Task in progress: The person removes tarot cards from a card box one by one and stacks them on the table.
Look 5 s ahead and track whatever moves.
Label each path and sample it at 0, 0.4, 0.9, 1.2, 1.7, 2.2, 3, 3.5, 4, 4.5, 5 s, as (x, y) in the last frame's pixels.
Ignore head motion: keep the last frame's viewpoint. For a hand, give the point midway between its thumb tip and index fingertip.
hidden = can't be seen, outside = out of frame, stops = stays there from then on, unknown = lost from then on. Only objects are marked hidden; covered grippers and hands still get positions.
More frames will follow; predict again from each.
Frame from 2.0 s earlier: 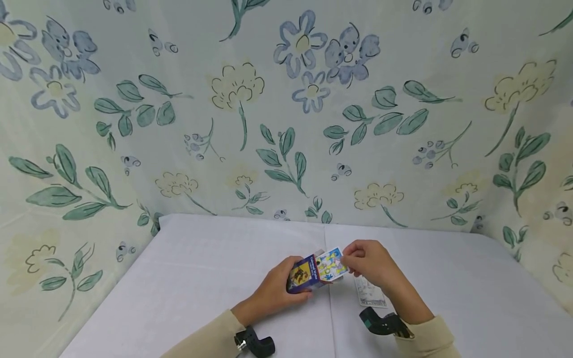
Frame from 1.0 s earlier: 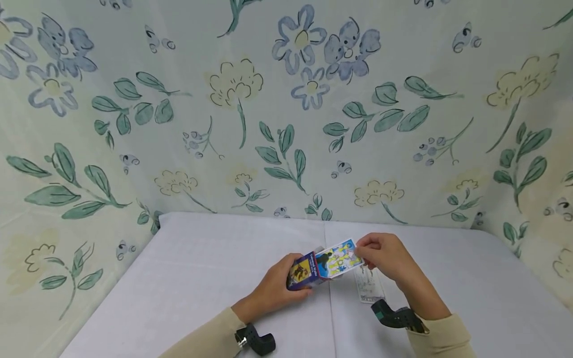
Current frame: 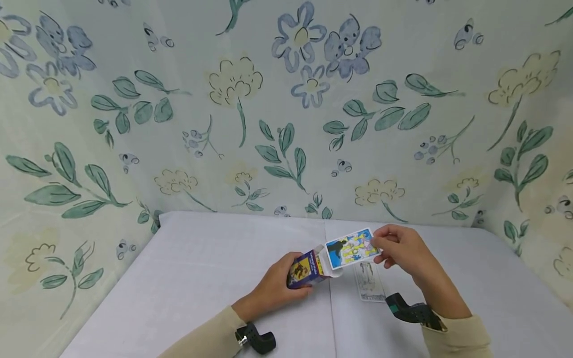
blue tarot card with cups and dark figure: (352, 249) (358, 242) (360, 243) (361, 249) (368, 252) (377, 261) (379, 264) (378, 267) (375, 270) (373, 274) (371, 277)
right hand: (378, 240) (384, 237) (388, 241) (388, 243) (390, 236) (386, 236) (390, 242) (388, 245) (386, 250) (383, 254) (380, 257)

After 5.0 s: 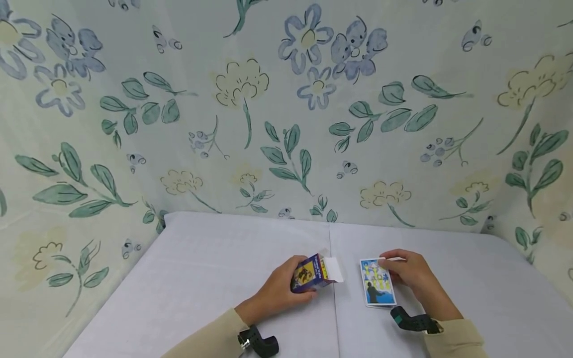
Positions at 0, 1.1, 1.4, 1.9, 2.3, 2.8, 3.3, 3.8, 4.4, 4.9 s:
right hand: (386, 261) (386, 265) (385, 266) (386, 267) (391, 274) (390, 279) (390, 281) (387, 275) (383, 270) (370, 264)

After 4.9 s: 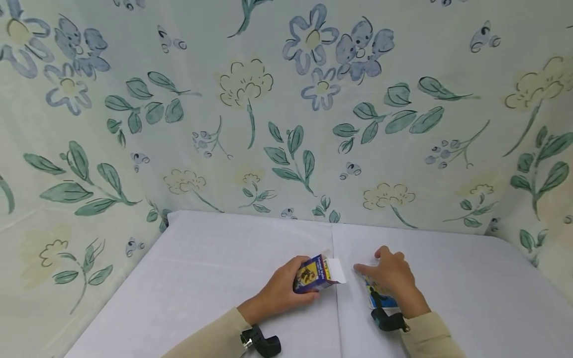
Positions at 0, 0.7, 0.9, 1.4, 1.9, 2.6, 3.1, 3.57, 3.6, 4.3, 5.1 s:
right hand: (373, 266) (370, 269) (370, 270) (379, 261) (382, 275) (377, 281) (379, 276) (368, 259) (367, 258) (343, 262) (336, 271)

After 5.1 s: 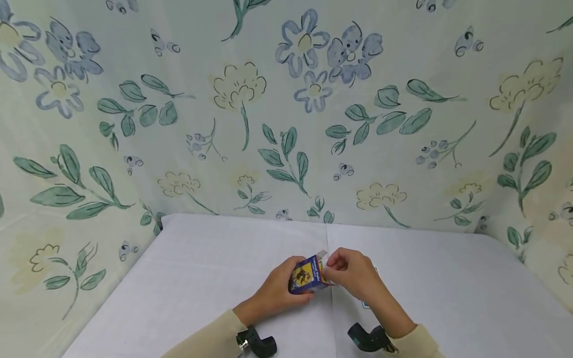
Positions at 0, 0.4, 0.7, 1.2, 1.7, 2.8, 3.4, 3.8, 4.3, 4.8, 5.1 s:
yellow Magician tarot card: hidden (321, 270) (323, 270) (329, 270) (332, 269) (348, 261) (359, 256) (362, 253) (366, 250) (371, 254) (370, 254)
right hand: (330, 270) (330, 273) (331, 272) (342, 268) (352, 264) (372, 254) (384, 247) (387, 245) (389, 246) stops

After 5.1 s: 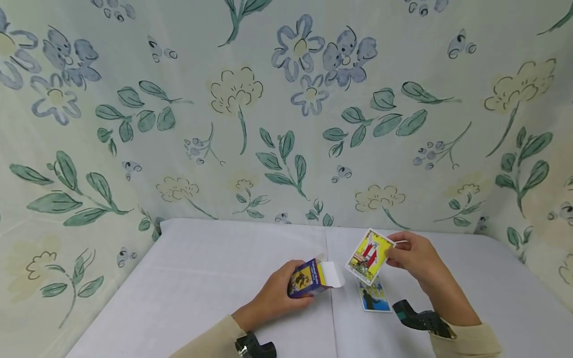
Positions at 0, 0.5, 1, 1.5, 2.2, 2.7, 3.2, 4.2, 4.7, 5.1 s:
yellow Magician tarot card: (370, 257) (371, 255) (372, 258) (375, 267) (373, 280) (372, 283) (369, 287) (369, 285) (370, 286) (367, 295)
right hand: (391, 247) (393, 246) (392, 248) (392, 254) (387, 268) (385, 273) (385, 278) (387, 277) (387, 276) (390, 266)

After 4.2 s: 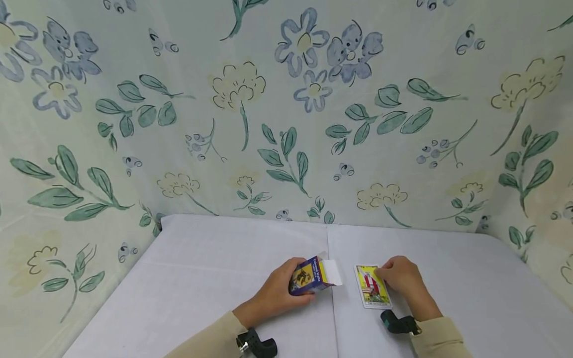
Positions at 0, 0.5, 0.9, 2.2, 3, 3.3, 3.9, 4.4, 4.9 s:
right hand: (388, 275) (388, 274) (391, 264) (357, 258) (339, 265) (334, 270) (331, 275) (333, 275) (339, 272)

